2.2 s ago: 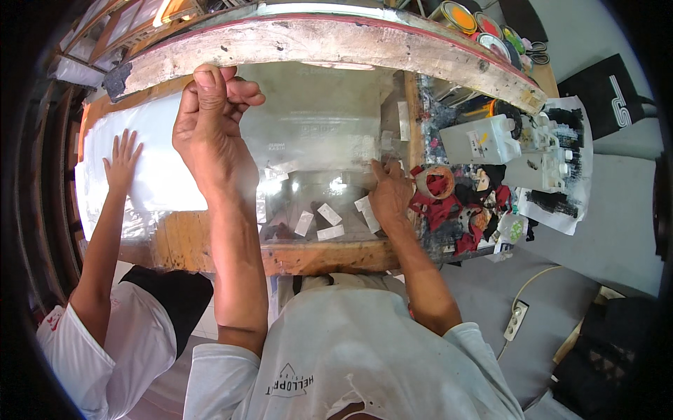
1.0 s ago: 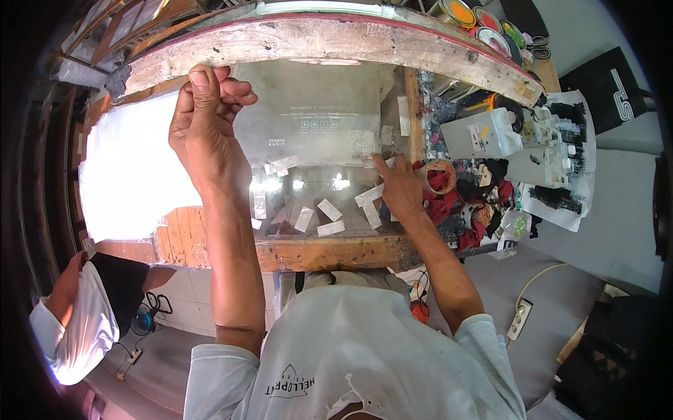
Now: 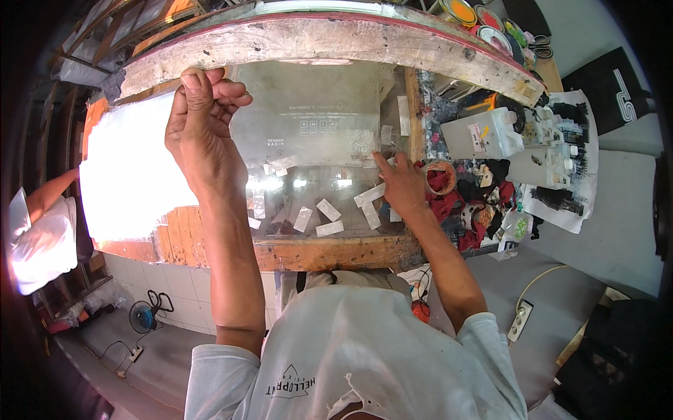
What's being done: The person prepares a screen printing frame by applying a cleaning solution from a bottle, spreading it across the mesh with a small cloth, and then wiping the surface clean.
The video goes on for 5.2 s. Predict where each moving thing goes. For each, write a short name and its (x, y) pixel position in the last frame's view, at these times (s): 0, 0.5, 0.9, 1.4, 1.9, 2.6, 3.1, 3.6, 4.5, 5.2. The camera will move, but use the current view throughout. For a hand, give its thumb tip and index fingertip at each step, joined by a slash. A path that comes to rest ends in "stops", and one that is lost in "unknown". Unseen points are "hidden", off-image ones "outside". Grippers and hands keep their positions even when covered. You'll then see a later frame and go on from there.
wooden screen printing frame: (326, 34) (323, 36) (322, 37) (328, 34) (332, 32) (328, 32) (322, 39) (319, 15) (322, 2) outside
left hand: (188, 75)/(219, 73) (188, 77)/(220, 74) (186, 77)/(221, 74) (184, 75)/(222, 72) (188, 72)/(224, 70) (189, 71)/(220, 70) (205, 76)/(223, 78) (171, 49)/(181, 46) (162, 36)/(179, 35) (170, 27)/(186, 25)
right hand: (386, 175)/(379, 155) (380, 158)/(377, 153) (379, 157)/(379, 151) (376, 152)/(383, 144) (372, 153)/(386, 143) (380, 155)/(385, 152) (385, 181)/(388, 176) (377, 281)/(377, 278) (389, 240)/(389, 244) (391, 241)/(390, 240)

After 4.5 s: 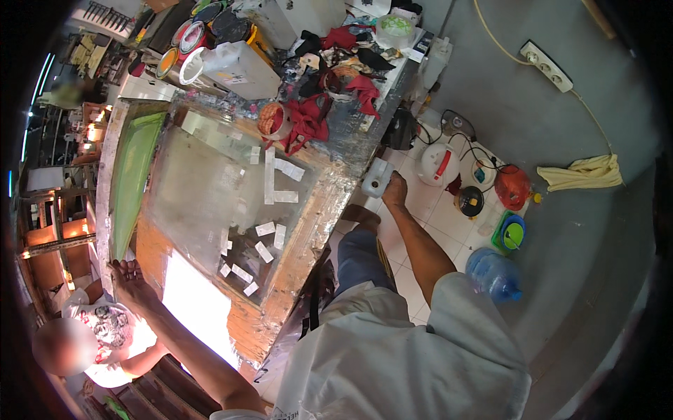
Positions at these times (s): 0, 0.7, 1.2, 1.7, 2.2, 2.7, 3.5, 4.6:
wooden screen printing frame: (128, 178) (126, 169) (123, 179) (117, 181) (119, 179) (121, 184) (121, 189) (121, 195)
red utility knife: hidden hidden (422, 188) (325, 185) (307, 193) (299, 180) (304, 177) (278, 158)
right hand: (380, 178)/(385, 179) (384, 175)/(385, 175) (437, 183)/(442, 178) (347, 189)/(335, 175) (324, 181)/(302, 174) (305, 180)/(302, 177) (292, 180)/(288, 177) (267, 174)/(255, 168)

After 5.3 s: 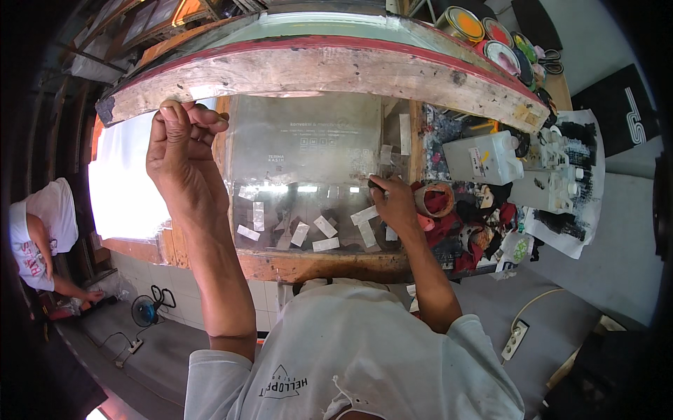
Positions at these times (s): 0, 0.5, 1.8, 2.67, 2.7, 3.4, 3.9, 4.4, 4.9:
red utility knife: (397, 203) (391, 198) (386, 171) (397, 200) (397, 200) (388, 193) (388, 194) (386, 192) (387, 188)
right hand: (375, 190)/(373, 177) (375, 189)/(371, 177) (374, 174)/(385, 166) (376, 190)/(378, 172) (376, 190)/(378, 173) (373, 186)/(371, 175) stops

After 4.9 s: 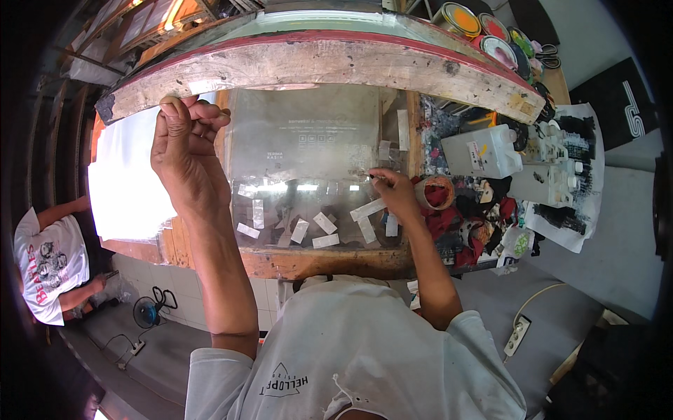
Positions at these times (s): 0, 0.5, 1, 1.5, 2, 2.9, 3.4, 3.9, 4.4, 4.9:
red utility knife: (386, 184) (387, 181) (384, 168) (378, 166) (392, 197) (386, 186) stops
right hand: (374, 181)/(370, 173) (378, 179)/(374, 171) (374, 171)/(384, 162) (370, 174)/(378, 163) (376, 187)/(379, 170) (374, 181)/(370, 174) stops

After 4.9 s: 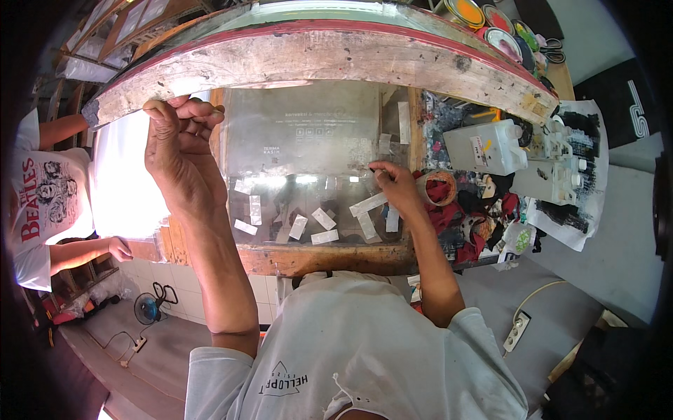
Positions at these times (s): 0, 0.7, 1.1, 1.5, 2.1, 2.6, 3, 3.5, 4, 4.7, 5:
wooden screen printing frame: (324, 44) (324, 44) (321, 47) (316, 49) (314, 49) (313, 49) (314, 49) (316, 48) (318, 47) (334, 42) (313, 16)
red utility knife: (387, 176) (388, 160) (378, 161) (374, 163) (382, 180) (384, 179) (387, 177) (389, 173) (388, 164) (398, 220) (402, 278)
left hand: (142, 114)/(184, 101) (143, 115)/(184, 101) (144, 116)/(186, 103) (153, 113)/(183, 103) (153, 115)/(185, 102) (153, 115)/(188, 103) (151, 115)/(187, 103) (149, 116)/(186, 103) (147, 116)/(185, 103) (145, 111)/(183, 95) (141, 97)/(172, 89)
right hand: (376, 173)/(370, 167) (379, 162)/(386, 158) (374, 166)/(379, 158) (369, 168)/(374, 156) (377, 179)/(376, 166) (374, 177)/(373, 167) (377, 174)/(373, 169) (379, 171)/(374, 168) (378, 167)/(382, 157) (393, 217)/(396, 215) (394, 274)/(398, 272)

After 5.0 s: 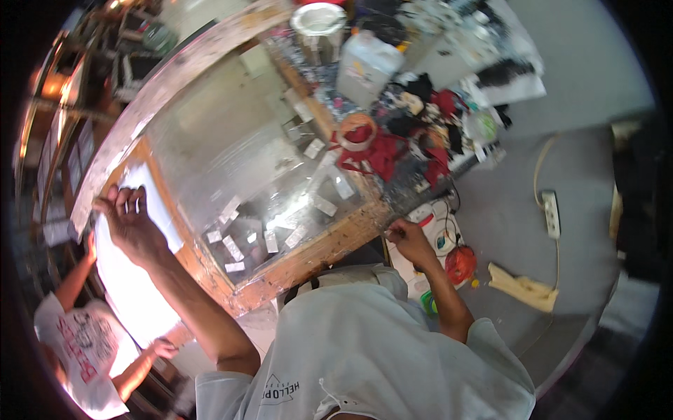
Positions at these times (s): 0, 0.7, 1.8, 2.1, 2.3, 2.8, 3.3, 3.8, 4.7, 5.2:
wooden screen printing frame: (163, 89) (169, 94) (164, 74) (160, 83) (170, 82) (192, 84) (197, 80) (188, 84) (121, 106) (134, 101)
red utility knife: (397, 233) (424, 202) hidden hidden hidden hidden hidden hidden hidden hidden
left hand: (96, 208)/(112, 193) (106, 191)/(120, 182) (93, 181)/(108, 167) (92, 196)/(107, 185) (92, 204)/(107, 188) (87, 216)/(101, 196) (82, 218)/(95, 196) (87, 216)/(102, 198) (215, 142)/(214, 141) (292, 162)/(288, 159)
right hand: (388, 233)/(391, 230) (431, 170)/(433, 167) (385, 231)/(387, 226) (404, 238)/(409, 228) (383, 220)/(379, 210) (312, 177)/(293, 157) (312, 180)/(292, 164) (303, 156)/(310, 149) (190, 48)/(187, 6) (204, 62)/(193, 19)

